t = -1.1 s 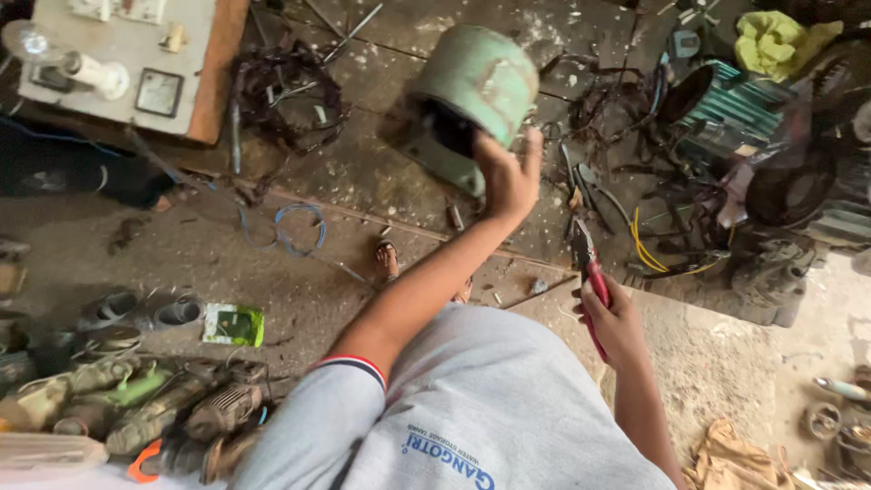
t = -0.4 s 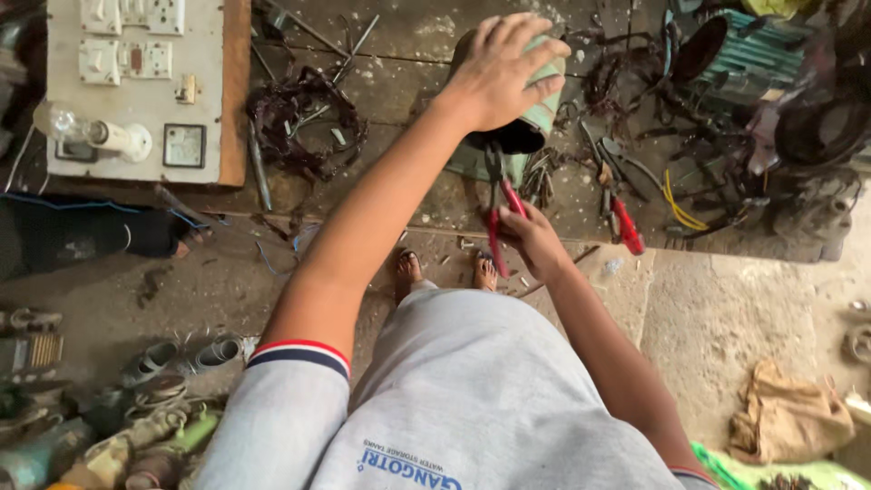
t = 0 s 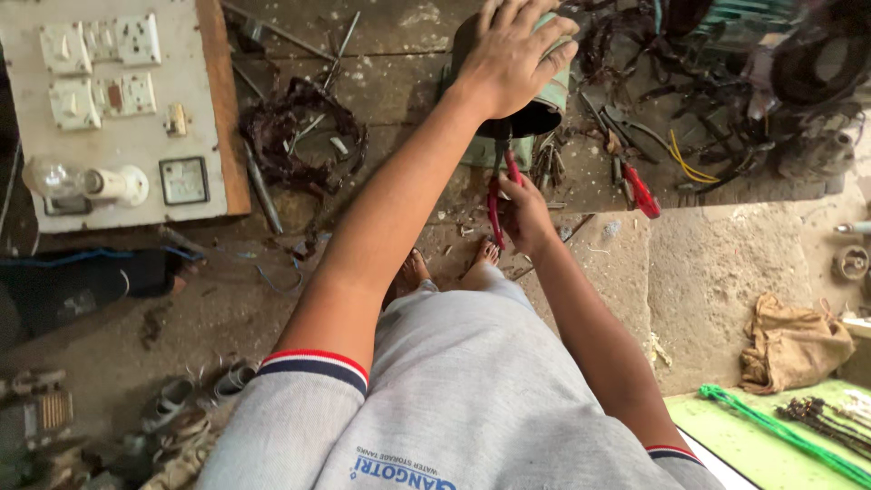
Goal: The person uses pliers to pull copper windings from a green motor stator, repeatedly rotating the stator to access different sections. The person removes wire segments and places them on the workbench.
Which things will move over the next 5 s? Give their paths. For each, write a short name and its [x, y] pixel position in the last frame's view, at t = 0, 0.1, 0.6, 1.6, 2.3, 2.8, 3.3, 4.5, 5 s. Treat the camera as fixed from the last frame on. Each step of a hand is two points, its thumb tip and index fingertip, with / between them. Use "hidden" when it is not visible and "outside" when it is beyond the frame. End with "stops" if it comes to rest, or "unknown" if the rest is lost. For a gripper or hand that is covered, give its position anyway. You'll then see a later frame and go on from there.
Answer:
red-handled pliers: [504, 180] [507, 178] [515, 244] [524, 195] [517, 175] [512, 222] [507, 177] [534, 203] [508, 216]
left hand: [570, 50]/[568, 26] [571, 49]/[570, 25] [581, 68]/[577, 32] [578, 60]/[574, 25] [573, 61]/[568, 29] [568, 60]/[567, 29] [570, 56]/[568, 24] [565, 52]/[566, 28] [561, 52]/[565, 17]
right hand: [506, 182]/[503, 178] [504, 178]/[502, 177] [511, 251]/[509, 240] [519, 200]/[523, 206] [505, 172]/[500, 173] [512, 218]/[514, 207] [510, 180]/[501, 180] [534, 207]/[529, 202] [509, 226]/[504, 218]

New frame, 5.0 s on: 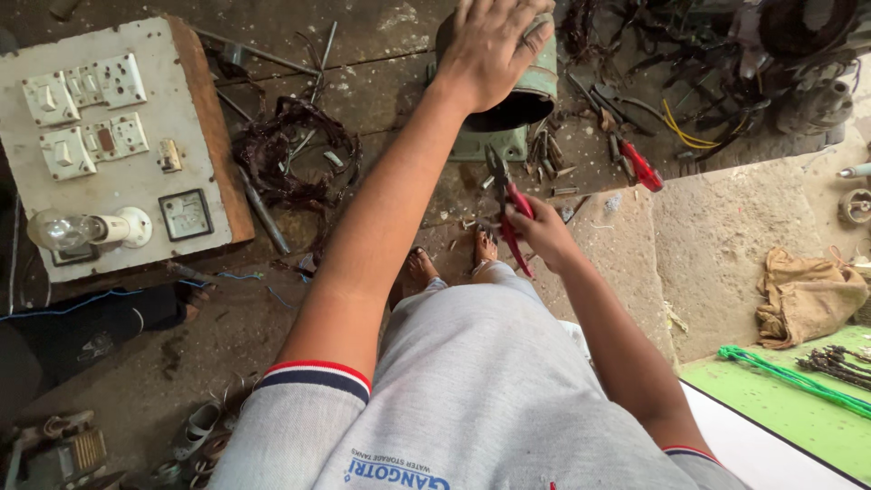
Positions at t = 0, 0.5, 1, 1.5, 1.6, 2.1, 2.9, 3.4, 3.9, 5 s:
green motor stator: [495, 73] [491, 73] [480, 72] [428, 58] [410, 53] [403, 129] [389, 131] [382, 132] [388, 127] [378, 131]
red-handled pliers: [509, 204] [541, 242] [580, 249] [596, 233] [593, 205] [560, 176] [455, 195] [444, 196] [505, 218] [453, 207]
left hand: [544, 33]/outside [432, 102]/[396, 64] [447, 87]/[416, 21] unknown
right hand: [511, 214]/[506, 207] [538, 249]/[536, 238] [576, 260]/[577, 242] [593, 240]/[588, 226] [592, 216]/[589, 202] [564, 189]/[555, 172] [460, 187]/[441, 195] [434, 207]/[434, 207] [503, 226]/[493, 211] [460, 203]/[434, 203]

